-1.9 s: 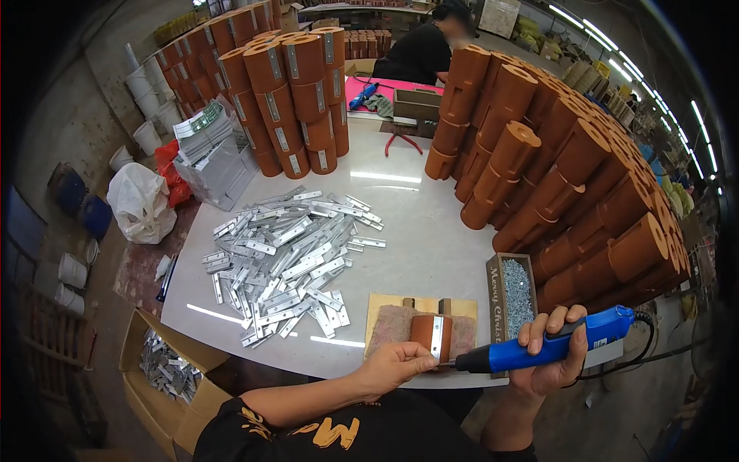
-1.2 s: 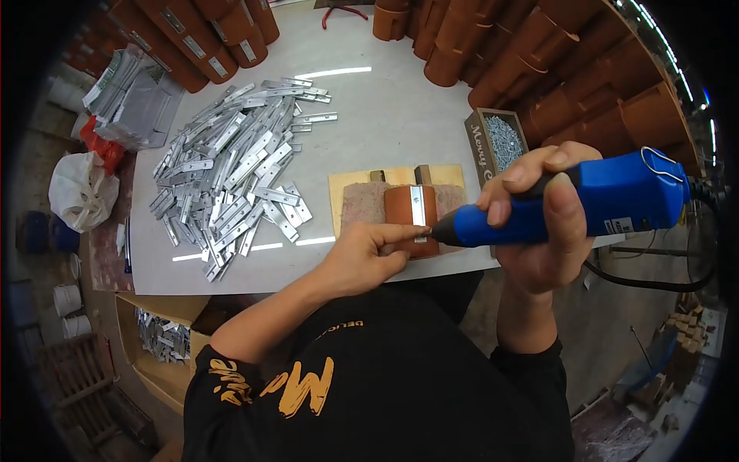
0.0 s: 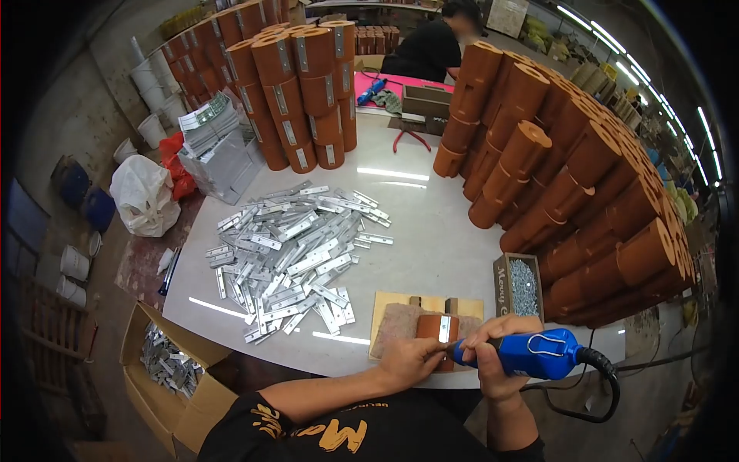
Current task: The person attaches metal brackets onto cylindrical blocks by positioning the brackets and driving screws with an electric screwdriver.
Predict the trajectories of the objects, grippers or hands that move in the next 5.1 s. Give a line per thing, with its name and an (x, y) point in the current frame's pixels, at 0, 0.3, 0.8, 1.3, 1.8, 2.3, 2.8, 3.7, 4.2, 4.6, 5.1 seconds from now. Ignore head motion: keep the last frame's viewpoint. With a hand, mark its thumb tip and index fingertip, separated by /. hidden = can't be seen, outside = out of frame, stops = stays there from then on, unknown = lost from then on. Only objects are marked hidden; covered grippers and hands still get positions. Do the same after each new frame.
blue electric screwdriver: (522, 352) (515, 357) (509, 359) (518, 343) (474, 358) (473, 356) (472, 356) (507, 360) (556, 368) (547, 359) (560, 350)
left hand: (444, 353)/(440, 349) (442, 354)/(443, 349) (442, 353)/(442, 349) (414, 378)/(417, 309) (429, 378)/(434, 314) (426, 379)/(427, 310) (427, 380)/(437, 312) (395, 332)/(406, 329) (411, 342)/(422, 339) (415, 336)/(416, 347) (426, 341)/(428, 351)
right hand: (472, 347)/(500, 328) (461, 349)/(487, 334) (450, 355)/(474, 338) (498, 335)/(508, 326) (454, 353)/(463, 347) (452, 353)/(463, 346) (452, 353)/(461, 344) (488, 350)/(500, 336) (590, 355)/(581, 336) (593, 349)/(579, 328) (609, 336)/(594, 320)

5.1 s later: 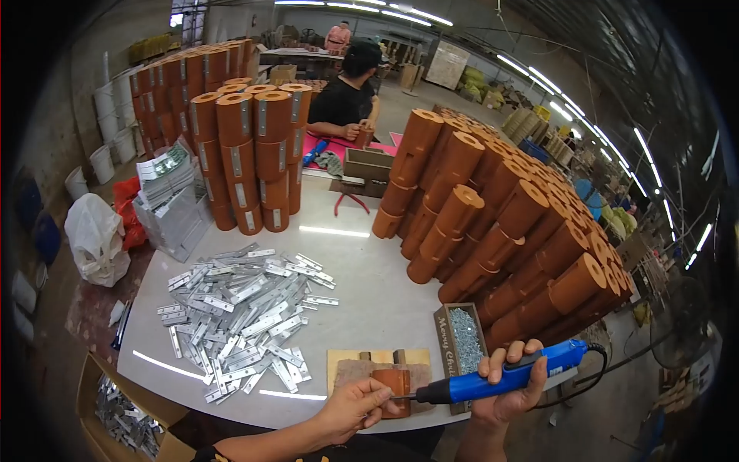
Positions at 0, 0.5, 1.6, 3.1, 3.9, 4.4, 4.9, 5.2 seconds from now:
blue electric screwdriver: (506, 377) (497, 373) (492, 362) (473, 399) (425, 415) (426, 414) (455, 401) (524, 373)
silver metal bracket: hidden hidden hidden (394, 347) (399, 360) (398, 371) (404, 386) (400, 386)
left hand: (385, 388)/(388, 397) (384, 383)/(388, 401) (375, 363)/(378, 361) (400, 326)/(389, 336) (407, 339)/(392, 341) (404, 357)/(389, 352) (400, 418)/(398, 364) (394, 417)/(396, 363)
right hand: (547, 358)/(531, 348) (540, 356)/(525, 345) (540, 347)/(524, 334) (451, 407)/(458, 392) (411, 429)/(409, 415) (411, 429)/(410, 414) (436, 408)/(436, 399) (559, 360)/(550, 348)

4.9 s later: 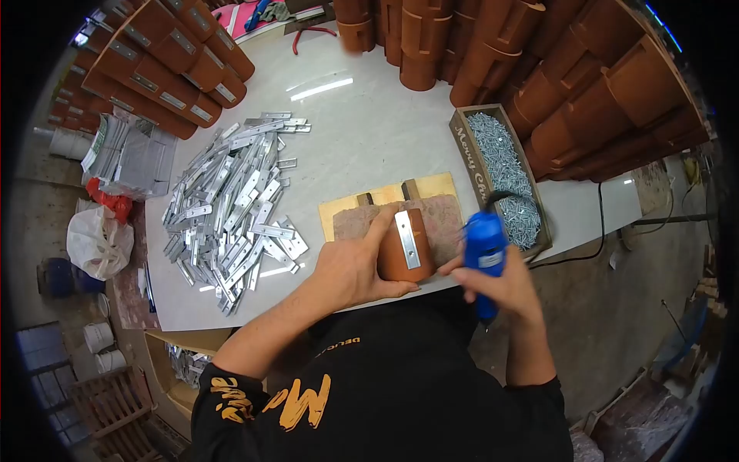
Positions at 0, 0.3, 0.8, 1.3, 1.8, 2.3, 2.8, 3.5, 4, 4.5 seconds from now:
blue electric screwdriver: (485, 260) (590, 230) (483, 196) (469, 186) (459, 185) (445, 171) (571, 219) (536, 264) (512, 282) (513, 280)
silver metal bracket: (408, 239) (404, 240) (402, 240) (402, 239) (402, 239) (404, 240) (395, 247) stops
left hand: (411, 289)/(393, 207) (403, 287)/(391, 206) (402, 286)/(388, 206) (401, 287)/(387, 208) (401, 287)/(387, 208) (401, 287)/(388, 207) (392, 295)/(381, 219) (342, 264)/(348, 246) (351, 261)/(382, 283) (377, 290)/(388, 294)
right hand: (456, 274)/(457, 255) (654, 220)/(638, 187) (476, 184)/(490, 138) (428, 174)/(455, 137) (411, 179)/(427, 150) (363, 198)/(381, 167) (624, 212)/(602, 179) (582, 279)/(562, 243) (556, 308)/(535, 268) (570, 300)/(551, 260)

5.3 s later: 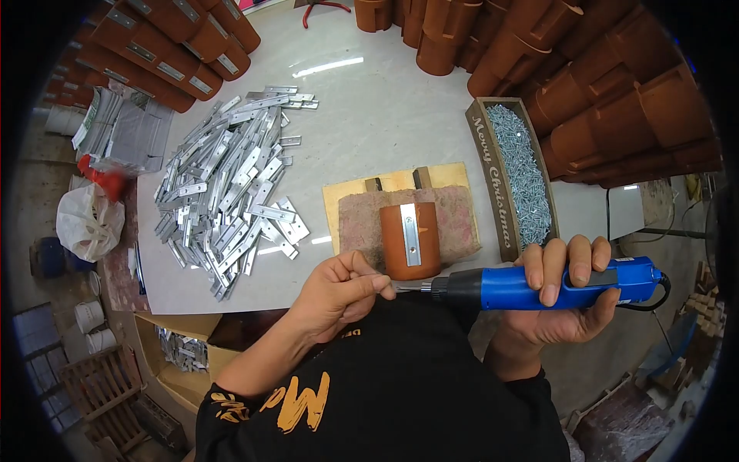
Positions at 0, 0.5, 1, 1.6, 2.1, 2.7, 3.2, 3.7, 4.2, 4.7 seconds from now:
blue electric screwdriver: (545, 284) (543, 277) (539, 273) (542, 273) (554, 267) (476, 306) (459, 293) (444, 286) (409, 275) (414, 294)
left hand: (380, 275)/(369, 281) (389, 293)/(397, 287) (392, 296)/(394, 296) (400, 303)/(402, 303) (394, 282)/(387, 236) (410, 260)/(406, 247) (410, 260)/(402, 252) (414, 261)/(404, 250) (417, 267)/(399, 239) (420, 274)/(398, 213)
right hand: (617, 299)/(601, 263) (611, 280)/(594, 248) (607, 270)/(587, 242) (617, 260)/(595, 233) (638, 262)/(616, 218) (458, 344)/(494, 253) (420, 305)/(458, 230) (404, 298)/(436, 230) (380, 314)/(417, 236) (407, 349)/(429, 251)

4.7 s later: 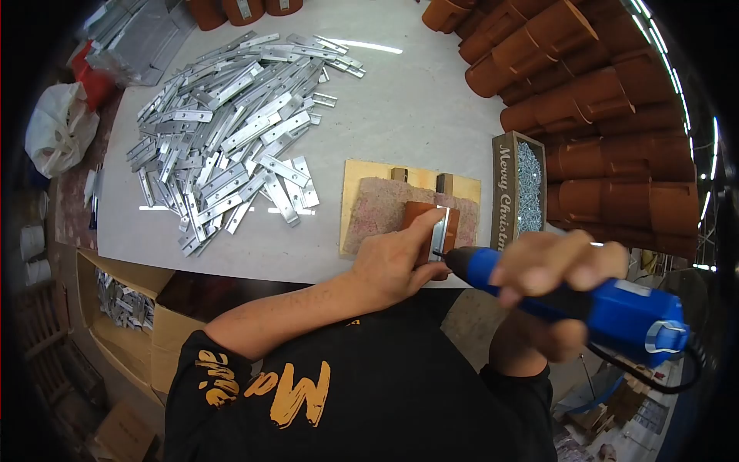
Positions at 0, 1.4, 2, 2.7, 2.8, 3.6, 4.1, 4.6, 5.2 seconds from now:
blue electric screwdriver: (572, 300) (516, 289) (528, 293) (533, 298) (536, 302) (504, 253) (472, 173) (482, 211) (568, 260)
brown cylindrical block: (430, 237) (459, 235) outside stops
brown cylindrical block: hidden (568, 28) (568, 28) (573, 29) (574, 49) (428, 233) (373, 238) (432, 211) (434, 206)
pinkish-brown cloth pad: (393, 210) (393, 210) (393, 210) (393, 210) (393, 210) (393, 210) (419, 211) (466, 220) (466, 220)
left hand: (442, 276)/(440, 213) (457, 283)/(453, 203) outside (592, 48)/(552, 5) (606, 65)/(555, 26) (451, 214)/(419, 205) (359, 200)/(369, 213) (447, 196)/(409, 188) (414, 163)/(398, 185)
right hand: (556, 342)/(591, 272) (496, 292)/(508, 256) (513, 287)/(518, 265) (515, 297)/(521, 278) (518, 303)/(527, 279) (480, 251)/(491, 230) (468, 191)/(476, 176) (466, 202)/(489, 188) (559, 248)/(565, 227)

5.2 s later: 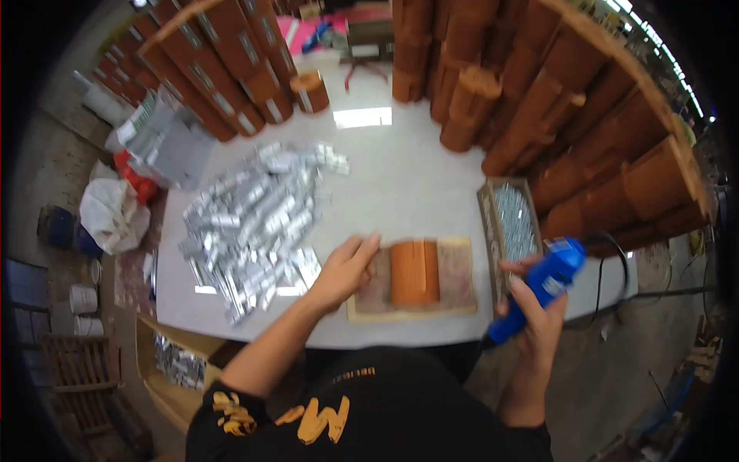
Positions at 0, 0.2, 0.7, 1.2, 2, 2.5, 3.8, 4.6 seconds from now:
blue electric screwdriver: (535, 291) (569, 302) (520, 289) (575, 304) (564, 314) (549, 306) (555, 320) (562, 336)
silver metal bracket: hidden hidden hidden hidden hidden hidden (351, 183) (418, 234)
left hand: (379, 241)/(376, 259) (370, 292)/(378, 281) (382, 278)/(401, 289) (387, 287)/(396, 287) (410, 298)/(419, 308) (403, 282)/(412, 311) (354, 162)/(345, 175) (433, 217)/(420, 214)
right hand: (517, 282)/(527, 259) (591, 286)/(595, 255) (552, 266)/(556, 236) (583, 296)/(589, 271) (593, 310)/(589, 283) (602, 296)/(598, 271) (604, 313)/(600, 291) (596, 332)/(594, 307)

